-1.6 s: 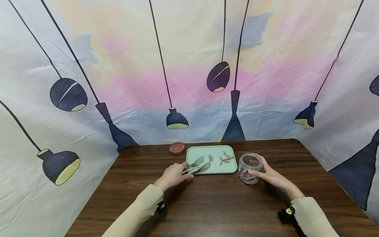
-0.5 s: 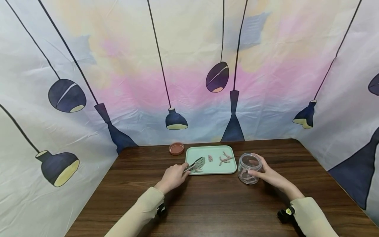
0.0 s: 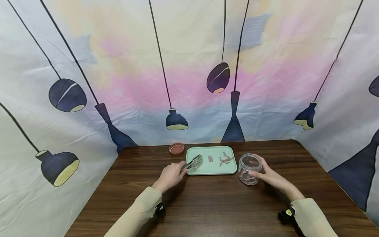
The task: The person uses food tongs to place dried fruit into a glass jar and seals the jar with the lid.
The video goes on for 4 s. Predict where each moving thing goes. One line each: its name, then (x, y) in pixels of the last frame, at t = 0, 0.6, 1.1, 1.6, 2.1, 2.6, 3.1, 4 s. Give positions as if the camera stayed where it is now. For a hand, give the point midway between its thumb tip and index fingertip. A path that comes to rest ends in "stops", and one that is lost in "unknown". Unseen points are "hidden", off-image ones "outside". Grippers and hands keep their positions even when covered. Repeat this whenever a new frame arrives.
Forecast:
metal food tongs: (192, 164) (185, 154) (180, 141) (176, 130) (171, 123) (180, 122) (190, 124) (206, 131)
pink dried fruit strips: (195, 167) (191, 156) hidden hidden hidden (187, 123) (195, 125) (213, 132)
left hand: (182, 169) (176, 161) (173, 145) (168, 136) (163, 130) (172, 129) (182, 131) (199, 137)

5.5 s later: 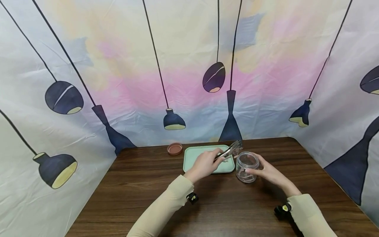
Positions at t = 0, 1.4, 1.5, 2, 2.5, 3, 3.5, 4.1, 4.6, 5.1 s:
metal food tongs: (229, 151) (232, 150) (233, 149) (236, 150) (236, 150) (237, 150) (238, 151) (238, 152) (230, 146) (214, 144)
pink dried fruit strips: (236, 155) (239, 153) (240, 152) (243, 152) (245, 152) (246, 152) hidden hidden hidden hidden
left hand: (220, 157) (223, 157) (224, 156) (226, 157) (227, 157) (228, 157) (228, 157) (229, 155) (219, 151) (204, 148)

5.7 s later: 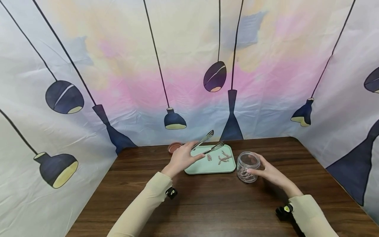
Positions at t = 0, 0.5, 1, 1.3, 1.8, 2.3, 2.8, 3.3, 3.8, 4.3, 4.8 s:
metal food tongs: (205, 145) (206, 149) (205, 155) (204, 158) (203, 159) (202, 159) (202, 157) (201, 157) (201, 157) (199, 152) (195, 142)
small clump of pink dried fruit: (209, 157) (209, 157) (209, 157) (209, 157) (210, 155) (210, 154) (210, 154) (209, 154) (208, 153) (207, 148) (203, 138)
left hand: (197, 149) (198, 153) (196, 159) (196, 162) (195, 163) (195, 163) (194, 161) (193, 161) (193, 160) (192, 156) (188, 146)

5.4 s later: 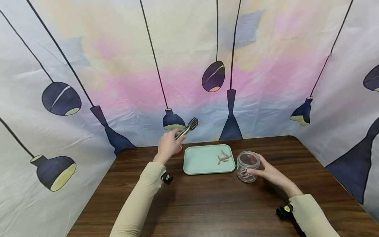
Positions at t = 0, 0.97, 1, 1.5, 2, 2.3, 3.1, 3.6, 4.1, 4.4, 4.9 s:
metal food tongs: (187, 129) (192, 128) (193, 127) (201, 125) (208, 121) (214, 120) (229, 119) (236, 120) (241, 130) (242, 136) (240, 143)
small clump of pink dried fruit: (195, 123) (200, 123) (201, 122) (209, 119) (218, 116) (224, 114) (241, 113) (247, 116) (251, 128) (252, 135) (250, 143)
left hand: (180, 134) (185, 132) (185, 132) (193, 130) (200, 127) (206, 125) (220, 124) (226, 125) (232, 135) (232, 141) (231, 148)

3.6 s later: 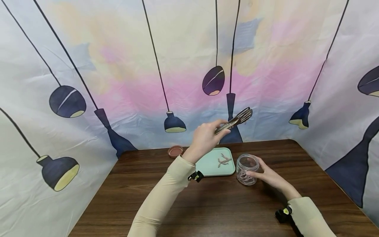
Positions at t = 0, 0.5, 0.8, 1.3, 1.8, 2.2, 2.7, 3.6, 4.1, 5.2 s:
metal food tongs: (235, 122) (240, 132) (241, 138) (239, 145) (238, 149) (237, 154) (236, 158) (237, 159) (236, 159) (234, 164)
small clump of pink dried fruit: (245, 118) (250, 130) (250, 137) (248, 145) (247, 149) (246, 153) (245, 157) (245, 158) hidden hidden
left hand: (225, 127) (231, 137) (231, 143) (230, 150) (229, 154) (228, 159) (227, 162) (227, 163) (227, 163) (224, 165)

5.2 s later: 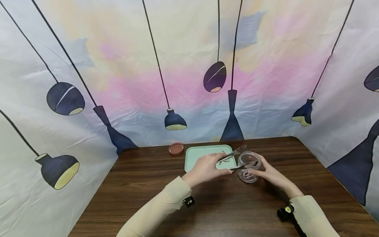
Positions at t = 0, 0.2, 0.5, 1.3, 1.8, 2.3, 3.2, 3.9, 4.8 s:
metal food tongs: (235, 162) (233, 163) (228, 164) (215, 166) (215, 166) (213, 166) (209, 163) (206, 161) (204, 152)
thin pink dried fruit strip: hidden hidden hidden (220, 162) (220, 162) (220, 162) (217, 162) (214, 159) (211, 149)
left hand: (225, 163) (224, 164) (219, 165) (205, 168) (206, 169) (205, 169) (202, 167) (198, 165) (197, 156)

